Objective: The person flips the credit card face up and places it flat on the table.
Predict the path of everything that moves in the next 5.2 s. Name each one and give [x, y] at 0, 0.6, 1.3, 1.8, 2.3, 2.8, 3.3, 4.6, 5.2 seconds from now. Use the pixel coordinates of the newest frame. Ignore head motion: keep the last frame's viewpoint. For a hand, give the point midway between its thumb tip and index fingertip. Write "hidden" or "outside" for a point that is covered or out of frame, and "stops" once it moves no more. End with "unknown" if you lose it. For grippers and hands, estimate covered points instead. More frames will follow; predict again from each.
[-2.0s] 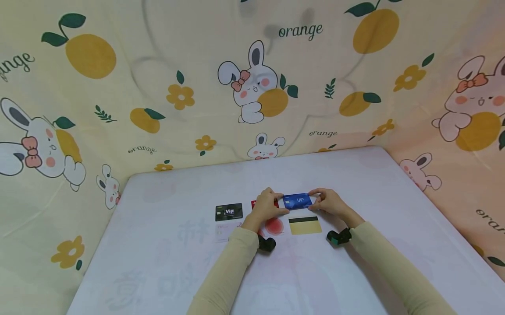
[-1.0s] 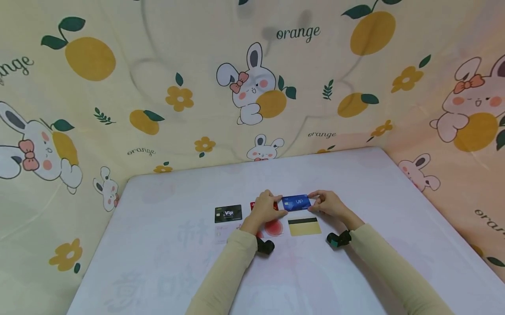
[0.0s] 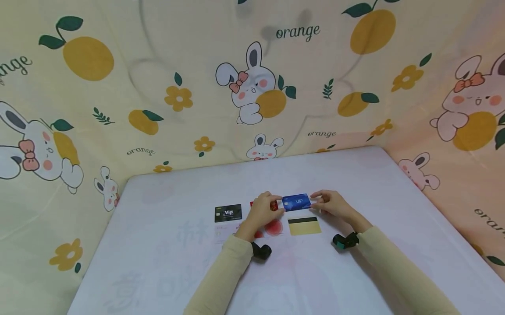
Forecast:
gold VIP card: [305, 226] [305, 226] [305, 226] [305, 226] [303, 225] [303, 225] [303, 225] [305, 218] [305, 215]
left hand: [288, 204] [295, 215] [298, 224] [297, 227] [297, 227] [297, 227] [297, 226] [299, 221] [300, 218]
right hand: [315, 201] [317, 210] [320, 220] [321, 222] [321, 223] [320, 222] [320, 222] [321, 217] [321, 212]

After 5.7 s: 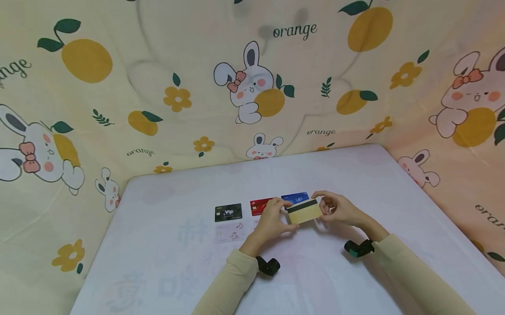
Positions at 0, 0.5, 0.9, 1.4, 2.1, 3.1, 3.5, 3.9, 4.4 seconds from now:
left hand: [300, 215] [302, 213] [304, 211] [304, 210] [303, 209] stops
right hand: [320, 208] [319, 207] [316, 206] [312, 204] [313, 208] [309, 216] stops

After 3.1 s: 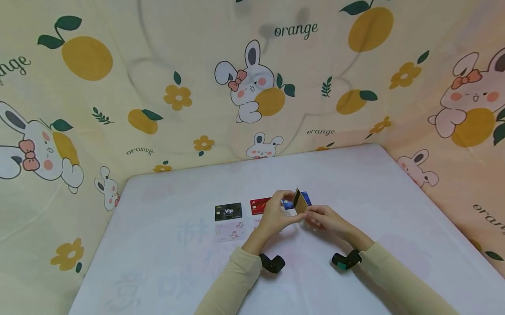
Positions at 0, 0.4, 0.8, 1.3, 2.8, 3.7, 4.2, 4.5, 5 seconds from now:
gold VIP card: [300, 202] [300, 203] [300, 203] [298, 204] [305, 206] [305, 213] [305, 216] stops
left hand: [305, 203] [305, 204] [305, 205] [305, 205] [299, 208] [298, 216] [298, 219] stops
right hand: [309, 216] [309, 215] [307, 214] [309, 214] [321, 209] [321, 212] [322, 215] stops

